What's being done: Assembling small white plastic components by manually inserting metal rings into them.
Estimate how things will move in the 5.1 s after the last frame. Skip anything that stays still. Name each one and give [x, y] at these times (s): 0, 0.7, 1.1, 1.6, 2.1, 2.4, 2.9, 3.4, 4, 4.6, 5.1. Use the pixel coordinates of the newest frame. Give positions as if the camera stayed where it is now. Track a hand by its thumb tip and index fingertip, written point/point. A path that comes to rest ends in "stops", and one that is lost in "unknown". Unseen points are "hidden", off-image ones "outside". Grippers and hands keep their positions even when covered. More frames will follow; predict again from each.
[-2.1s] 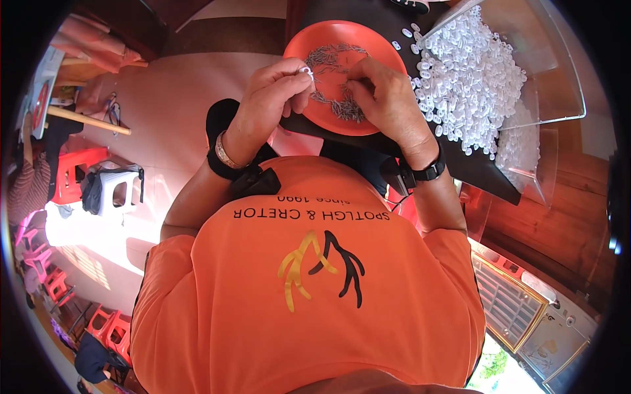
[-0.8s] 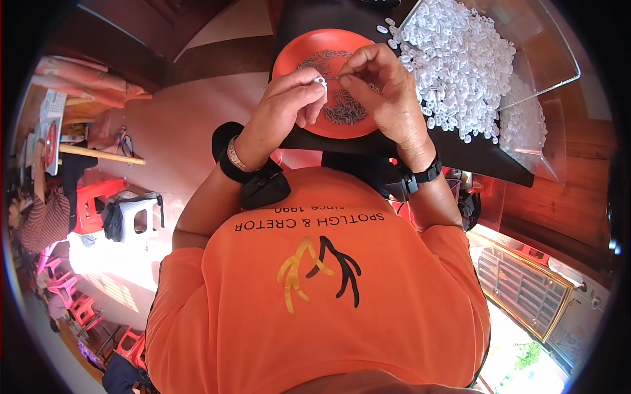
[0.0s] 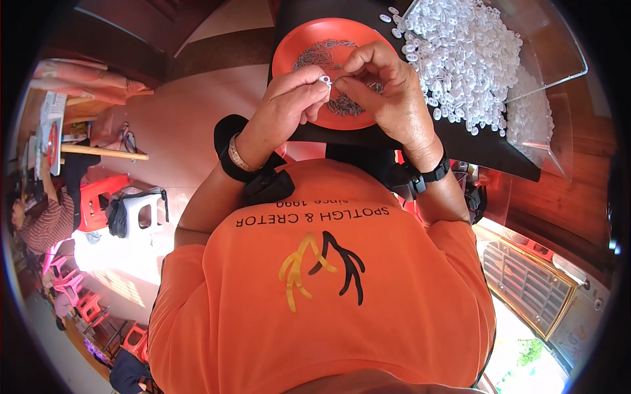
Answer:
small white plastic piece: [324, 80] [324, 82] [326, 85] [319, 78] [315, 80] [318, 82] [317, 84] [318, 85] [338, 82] [322, 78] [321, 78]
left hand: [323, 83]/[319, 102] [324, 85]/[319, 105] [326, 91]/[321, 107] [318, 82]/[315, 103] [311, 83]/[309, 102] [315, 85]/[312, 106] [313, 87]/[311, 107] [314, 88]/[314, 108] [334, 88]/[348, 99] [320, 82]/[330, 94] [322, 82]/[329, 95]
right hand: [341, 84]/[350, 74] [341, 85]/[350, 76] [341, 89]/[349, 80] [372, 66]/[369, 47] [410, 74]/[412, 70] [417, 71]/[416, 67] [424, 68]/[419, 63] [425, 61]/[419, 55] [358, 79]/[353, 73] [360, 70]/[355, 64] [352, 73]/[348, 65]

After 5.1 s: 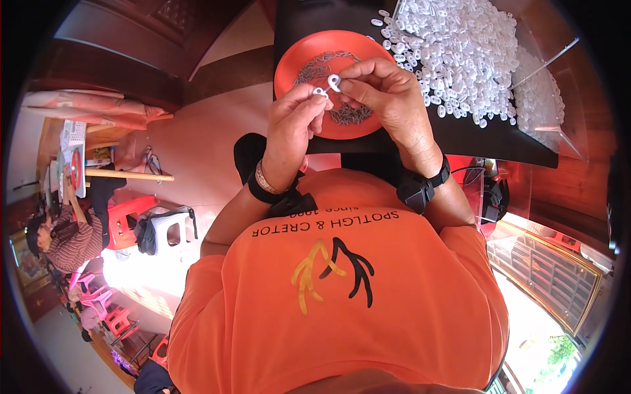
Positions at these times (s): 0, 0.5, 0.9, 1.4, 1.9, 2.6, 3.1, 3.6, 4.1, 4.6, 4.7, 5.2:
small white plastic piece: [319, 92] [318, 93] [324, 98] [319, 92] [324, 96] [326, 93] [334, 101] [339, 104] [332, 103] [328, 108] [332, 106] [335, 111]
small white plastic piece: [334, 83] [338, 84] [331, 91] [339, 90] [338, 88] [334, 90] [337, 96] [341, 97] [333, 99] [328, 106] [332, 104] [334, 108]
left hand: [320, 96]/[330, 107] [315, 97]/[327, 110] [322, 102]/[335, 113] [316, 95]/[327, 107] [322, 100]/[329, 116] [326, 97]/[334, 112] [319, 93]/[338, 101] [327, 95]/[345, 103] [314, 94]/[337, 98] [310, 102]/[332, 106] [312, 98]/[335, 102] [320, 101]/[334, 117]
right hand: [346, 83]/[341, 76] [349, 82]/[338, 74] [337, 88]/[331, 84] [347, 88]/[345, 84] [349, 87]/[344, 81] [337, 103]/[339, 88] [338, 109]/[338, 90] [331, 112]/[333, 88] [323, 114]/[325, 95] [324, 114]/[323, 99] [323, 116]/[323, 98] [330, 119]/[332, 102]

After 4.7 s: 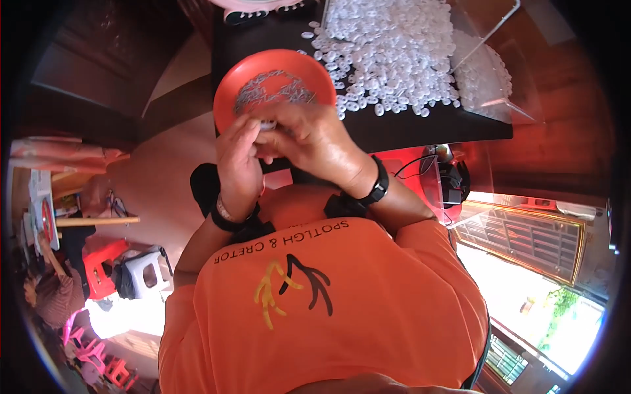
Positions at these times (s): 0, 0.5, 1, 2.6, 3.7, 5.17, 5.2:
small white plastic piece: [267, 126] [270, 131] [287, 117] hidden hidden hidden hidden
small white plastic piece: [267, 124] [270, 128] [287, 115] hidden hidden hidden hidden
left hand: [248, 122]/[271, 121] [255, 123]/[272, 136] [249, 122]/[271, 129] [243, 123]/[263, 130] [258, 127]/[267, 139] [251, 132]/[258, 141] [251, 132]/[258, 141]
right hand: [260, 137]/[256, 120] [266, 139]/[266, 122] [292, 124]/[289, 107] [355, 77]/[352, 73] [276, 131]/[271, 119] [287, 107]/[287, 102] [288, 107]/[286, 102]

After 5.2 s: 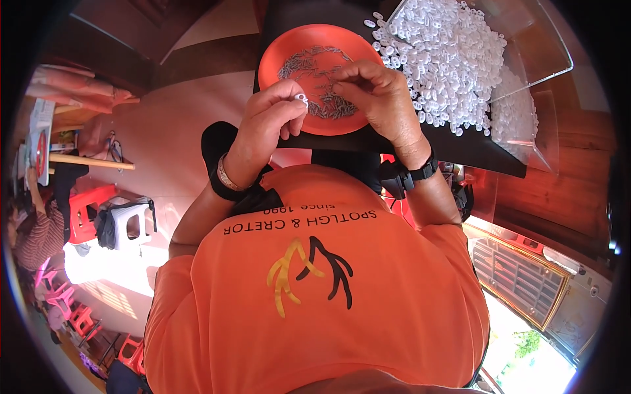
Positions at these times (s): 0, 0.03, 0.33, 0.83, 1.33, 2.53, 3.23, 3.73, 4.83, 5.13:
small white plastic piece: [301, 98] [301, 99] [299, 97] [304, 99] [306, 105] [309, 111] [305, 95] [308, 84] [289, 97] [289, 97]
thin metal pin: hidden hidden hidden [321, 98] [314, 106] [315, 111] [312, 96] [318, 85] [299, 97] [300, 97]
left hand: [298, 102]/[301, 113] [298, 102]/[301, 113] [296, 101]/[301, 111] [301, 102]/[303, 114] [303, 109]/[303, 120] [309, 115]/[308, 125] [307, 102]/[307, 114] [309, 86]/[309, 102] [287, 98]/[291, 111] [286, 99]/[289, 113]
right hand: [338, 88]/[338, 83] [338, 88]/[338, 82] [335, 93]/[329, 86] [328, 100]/[329, 93] [326, 106]/[322, 97] [325, 114]/[322, 105] [320, 105]/[315, 95] [325, 88]/[324, 84] [400, 62]/[400, 53] [395, 60]/[399, 54]

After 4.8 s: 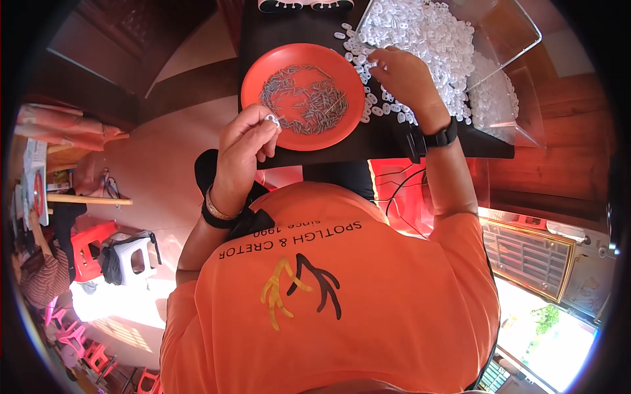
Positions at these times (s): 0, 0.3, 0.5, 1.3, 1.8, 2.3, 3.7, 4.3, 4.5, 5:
small white plastic piece: [272, 119] [272, 120] [274, 118] [283, 108] [275, 120] [282, 119] [283, 118] [287, 128] [285, 130] [455, 90]
thin metal pin: [281, 118] [282, 118] [284, 117] [290, 103] [283, 116] [290, 114] hidden hidden hidden hidden
small white plastic piece: hidden hidden hidden [298, 110] [293, 117] [295, 119] [285, 112] [289, 123] [285, 124] [456, 86]
left hand: [270, 121]/[276, 132] [270, 122]/[274, 134] [271, 122]/[277, 131] [274, 111]/[289, 116] [266, 123]/[284, 129] [274, 123]/[288, 125] [278, 120]/[287, 127] [274, 118]/[288, 127] [270, 121]/[285, 130] [270, 131]/[285, 137]
right hand: [374, 68]/[373, 60] [369, 68]/[372, 60] [374, 62]/[376, 55] [309, 119]/[298, 100] [306, 123]/[290, 106] [305, 124]/[294, 109] [290, 131]/[287, 110] [285, 138]/[285, 113] [281, 139]/[281, 117] [283, 142]/[279, 125]

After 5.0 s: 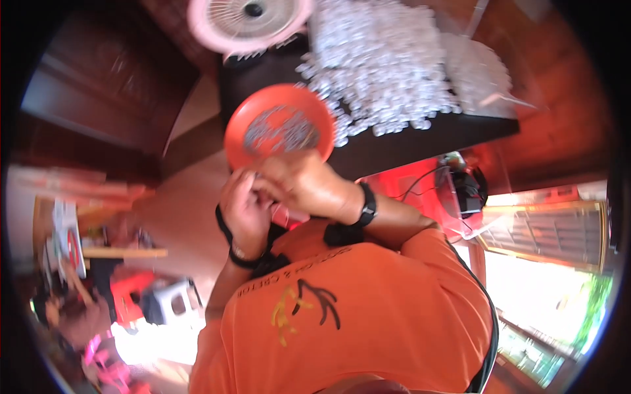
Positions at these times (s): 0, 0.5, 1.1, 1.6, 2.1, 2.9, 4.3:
small white plastic piece: [399, 87] [523, 38] hidden hidden hidden hidden hidden
small white plastic piece: [398, 82] [524, 36] hidden hidden hidden hidden hidden
small white plastic piece: hidden hidden hidden hidden [278, 171] [251, 185] [254, 176]
left hand: [252, 177]/[267, 179] [230, 173]/[252, 174] [237, 178]/[257, 181] [248, 178]/[266, 177] [280, 175]/[283, 185] [250, 189]/[256, 196] [254, 179]/[260, 188]
right hand: [261, 185]/[253, 171] [506, 36]/[520, 10] [349, 100]/[346, 95] [338, 95]/[339, 90] [290, 176]/[291, 172] [283, 127]/[278, 120] [284, 122]/[291, 122]

